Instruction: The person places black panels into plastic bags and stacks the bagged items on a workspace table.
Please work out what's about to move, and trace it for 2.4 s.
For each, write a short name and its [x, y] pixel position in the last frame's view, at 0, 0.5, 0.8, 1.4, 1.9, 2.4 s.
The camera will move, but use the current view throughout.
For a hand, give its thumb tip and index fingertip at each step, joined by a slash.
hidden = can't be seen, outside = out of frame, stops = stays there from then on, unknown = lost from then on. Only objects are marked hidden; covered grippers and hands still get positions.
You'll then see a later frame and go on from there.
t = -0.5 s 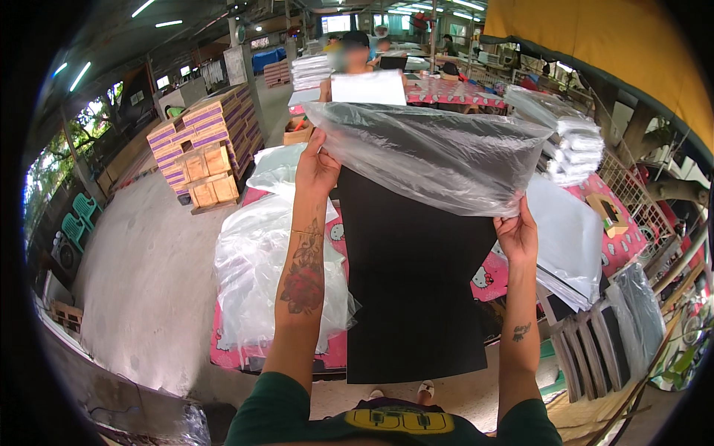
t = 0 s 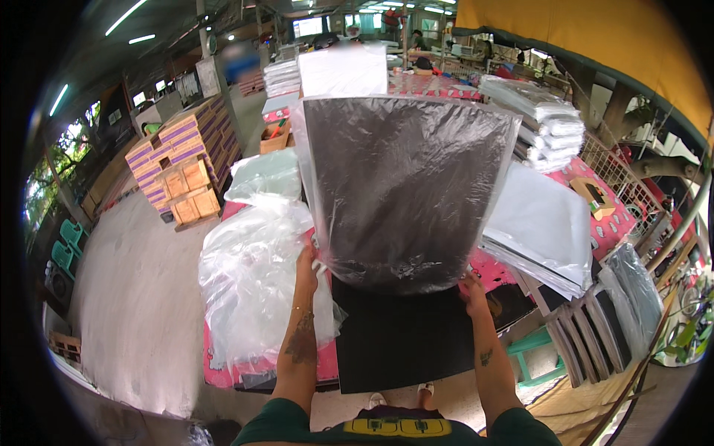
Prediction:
black panel: [404, 195] [515, 185] [542, 206] [526, 217] [525, 237] [525, 237]
clear plastic bag: [404, 190] [516, 180] [544, 199] [526, 213] [527, 231] [527, 231]
clear plastic bag: hidden hidden hidden hidden [305, 322] [344, 294]
left hand: [311, 246]/[316, 244] [424, 221]/[425, 227] [479, 214]/[479, 223] [345, 276]/[334, 264] [291, 277]/[270, 250] [315, 247]/[300, 241]
right hand: [464, 274]/[463, 273] [546, 237]/[546, 237] [576, 239]/[573, 236] [563, 265]/[577, 256] [321, 301]/[313, 292] [389, 273]/[384, 271]

